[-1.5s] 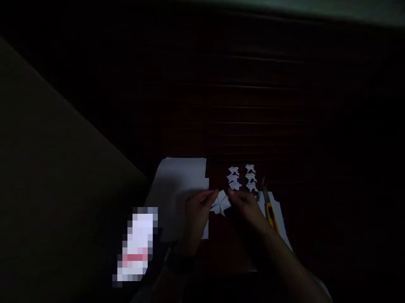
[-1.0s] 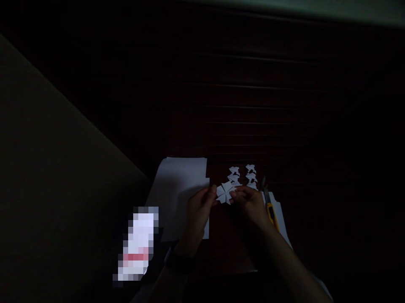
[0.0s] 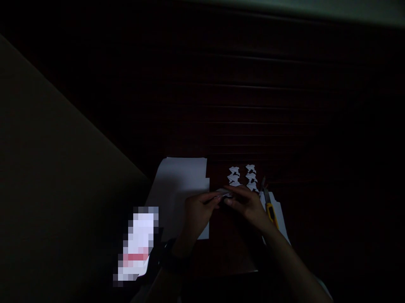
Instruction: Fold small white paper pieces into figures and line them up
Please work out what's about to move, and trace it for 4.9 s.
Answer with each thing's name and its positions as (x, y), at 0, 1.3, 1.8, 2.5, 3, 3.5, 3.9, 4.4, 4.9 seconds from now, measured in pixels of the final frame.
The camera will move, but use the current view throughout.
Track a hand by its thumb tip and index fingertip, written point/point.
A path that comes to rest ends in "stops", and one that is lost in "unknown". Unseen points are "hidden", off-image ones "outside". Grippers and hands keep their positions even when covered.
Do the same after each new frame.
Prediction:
left hand: (220, 197)/(222, 192) (224, 208)/(223, 203) (223, 206)/(223, 202) (224, 207)/(224, 200) (225, 209)/(224, 202) (224, 206)/(223, 204) (226, 205)/(221, 203) (225, 204)/(216, 203) (225, 202)/(217, 188)
right hand: (228, 202)/(227, 188) (231, 206)/(231, 200) (230, 207)/(229, 201) (230, 207)/(229, 201) (230, 207)/(229, 203) (228, 205)/(229, 203) (229, 204)/(234, 199) (230, 202)/(239, 201) (229, 202)/(235, 182)

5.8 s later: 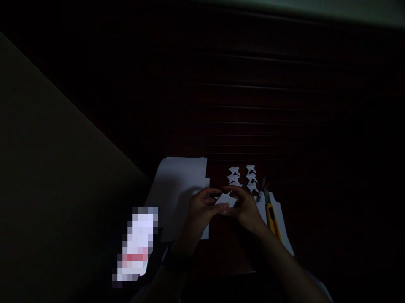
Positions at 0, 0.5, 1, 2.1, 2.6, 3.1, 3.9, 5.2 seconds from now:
small folded white paper: (226, 200) (227, 201) (224, 198) (228, 194) (228, 195) (222, 193) (220, 191) (223, 203)
left hand: (228, 205)/(222, 192) (231, 208)/(225, 193) (226, 201)/(220, 190) (226, 200)/(220, 192) (228, 201)/(222, 191) (223, 199)/(216, 187) (217, 193)/(218, 196) (225, 201)/(224, 205)
right hand: (223, 211)/(226, 189) (226, 210)/(226, 191) (224, 210)/(227, 190) (231, 206)/(234, 188) (230, 206)/(234, 188) (230, 206)/(232, 188) (231, 206)/(235, 179) (228, 218)/(224, 213)

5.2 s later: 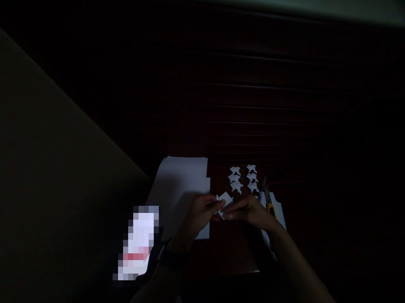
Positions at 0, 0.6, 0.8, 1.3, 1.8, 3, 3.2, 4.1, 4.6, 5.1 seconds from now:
small folded white paper: (224, 203) (225, 200) (226, 200) (225, 201) (225, 201) (222, 200) (222, 198) (225, 190) stops
left hand: (226, 201)/(225, 205) (225, 205)/(225, 201) (225, 206)/(225, 200) (225, 206)/(225, 201) (225, 207)/(226, 202) (222, 198)/(223, 202) (220, 198)/(222, 197) (225, 199)/(223, 198) (226, 198)/(221, 189) (227, 199)/(222, 188)
right hand: (229, 218)/(225, 212) (230, 213)/(227, 204) (232, 214)/(228, 201) (233, 214)/(229, 203) (233, 213)/(229, 203) (229, 206)/(227, 205) (229, 202)/(228, 202) (232, 198)/(233, 195) (232, 196)/(234, 197) (234, 195)/(236, 198)

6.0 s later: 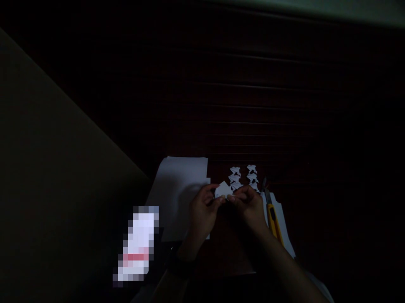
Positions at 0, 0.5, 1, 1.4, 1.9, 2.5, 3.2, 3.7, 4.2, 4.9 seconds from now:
left hand: (223, 197)/(220, 187) (225, 199)/(222, 189) (226, 198)/(219, 184) (225, 199)/(217, 186) (227, 201)/(219, 186) (227, 199)/(219, 185) (226, 196)/(228, 195) (223, 195)/(225, 196) (223, 195)/(222, 206) (226, 196)/(227, 204)

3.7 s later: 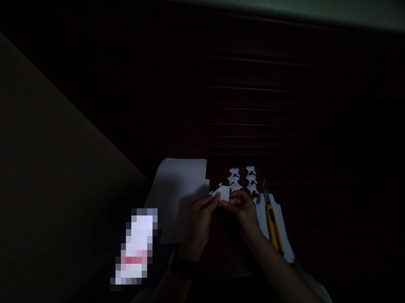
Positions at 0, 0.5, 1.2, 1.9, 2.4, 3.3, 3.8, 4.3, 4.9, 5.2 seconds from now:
small folded white paper: (221, 194) (222, 195) (223, 195) (222, 194) (222, 193) (219, 194) (219, 194) (224, 203) (226, 202) (227, 199)
left hand: (220, 197)/(223, 198) (221, 197)/(220, 208) (224, 198)/(225, 206) (222, 198)/(225, 200) (224, 200)/(224, 197) (217, 197)/(219, 197) (220, 198)/(219, 194) (221, 202)/(224, 202) (222, 201)/(227, 198) (219, 201)/(222, 195)
right hand: (226, 203)/(233, 196) (225, 204)/(232, 197) (226, 204)/(235, 201) (231, 195)/(234, 191) (229, 199)/(234, 189) (228, 201)/(230, 193) (230, 200)/(231, 193) (233, 208)/(225, 201) (231, 211)/(227, 207) (230, 206)/(226, 202)

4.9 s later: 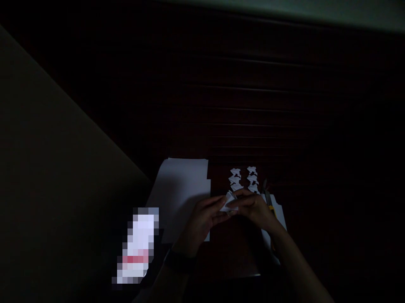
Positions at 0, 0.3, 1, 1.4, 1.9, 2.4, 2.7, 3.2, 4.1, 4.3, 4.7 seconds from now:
small folded white paper: (228, 202) (230, 199) (230, 195) (231, 193) (229, 195) (229, 197) (231, 196) (226, 193) (227, 202) stops
left hand: (224, 201)/(229, 198) (221, 201)/(224, 195) (224, 198)/(225, 193) (229, 201)/(228, 193) (225, 201)/(227, 196) (226, 202)/(218, 189) (227, 199)/(226, 194) (222, 197)/(221, 193) (226, 199)/(229, 200) stops
right hand: (233, 211)/(230, 207) (233, 206)/(229, 202) (231, 198)/(231, 197) (237, 195)/(234, 194) (235, 196)/(235, 196) (236, 194)/(242, 190) (234, 196)/(237, 190) (233, 197)/(229, 197) (235, 195)/(234, 197) (235, 197)/(234, 199) (236, 196)/(236, 195)

